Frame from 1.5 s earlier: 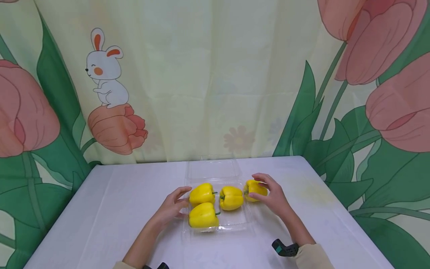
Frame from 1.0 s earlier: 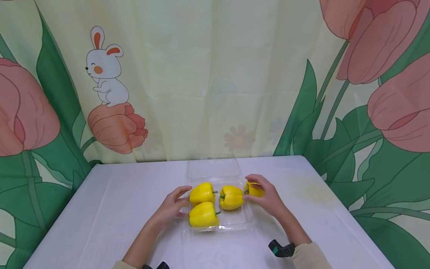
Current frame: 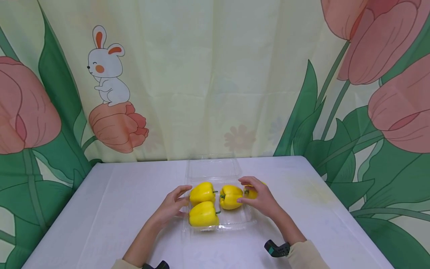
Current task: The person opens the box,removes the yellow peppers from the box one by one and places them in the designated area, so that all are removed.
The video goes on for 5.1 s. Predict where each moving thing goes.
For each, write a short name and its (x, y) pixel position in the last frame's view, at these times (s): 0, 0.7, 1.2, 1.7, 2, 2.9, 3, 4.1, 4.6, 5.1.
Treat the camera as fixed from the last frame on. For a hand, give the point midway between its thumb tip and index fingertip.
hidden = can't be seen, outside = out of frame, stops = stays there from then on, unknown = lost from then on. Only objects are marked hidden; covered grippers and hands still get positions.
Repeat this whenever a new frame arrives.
right hand: (240, 190) (236, 192) (233, 194) (231, 196) (230, 198) (230, 198) (230, 198) (231, 195) stops

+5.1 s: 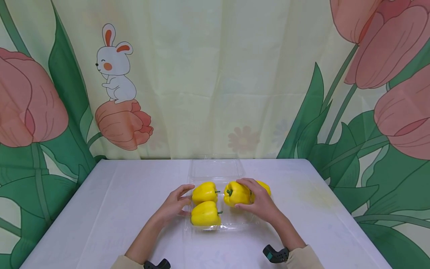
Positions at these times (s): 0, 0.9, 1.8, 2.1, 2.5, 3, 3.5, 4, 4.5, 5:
yellow bell pepper: (237, 194) (239, 193) (243, 194) (245, 193) (247, 193) (250, 193) (252, 193) (255, 194) (259, 194) (261, 195)
right hand: (237, 194) (240, 194) (244, 193) (246, 193) (249, 193) unknown

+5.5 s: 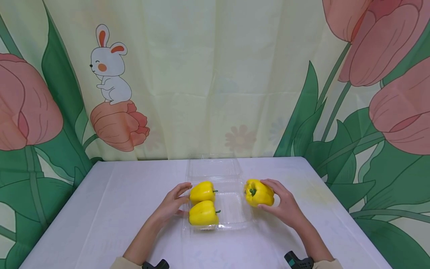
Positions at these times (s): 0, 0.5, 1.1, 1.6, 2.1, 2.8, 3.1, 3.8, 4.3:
yellow bell pepper: (259, 194) (261, 196) (264, 197) (265, 199) (268, 202) (268, 206) (267, 208) (264, 210) (263, 210)
right hand: (261, 194) (263, 195) (265, 197) (267, 198) (270, 202) (268, 206) (267, 207) (262, 209) (262, 209)

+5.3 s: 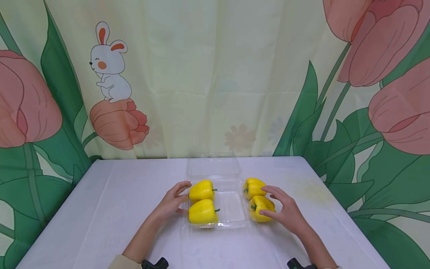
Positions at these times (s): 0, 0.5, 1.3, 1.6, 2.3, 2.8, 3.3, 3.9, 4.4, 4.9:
right hand: (263, 201) (259, 200) (254, 199) (253, 199) (249, 199) (246, 199) (244, 199) (241, 201) (239, 201) (237, 202)

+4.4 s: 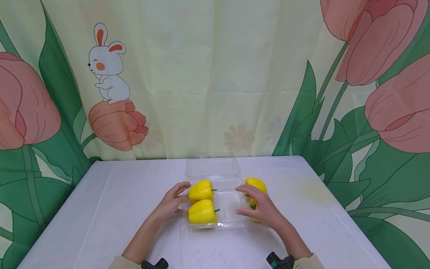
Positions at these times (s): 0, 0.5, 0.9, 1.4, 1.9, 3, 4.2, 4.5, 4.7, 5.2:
right hand: (238, 201) (236, 202) (235, 201) (232, 203) (232, 204) (227, 204) (222, 206) (220, 207) (219, 207) (216, 207)

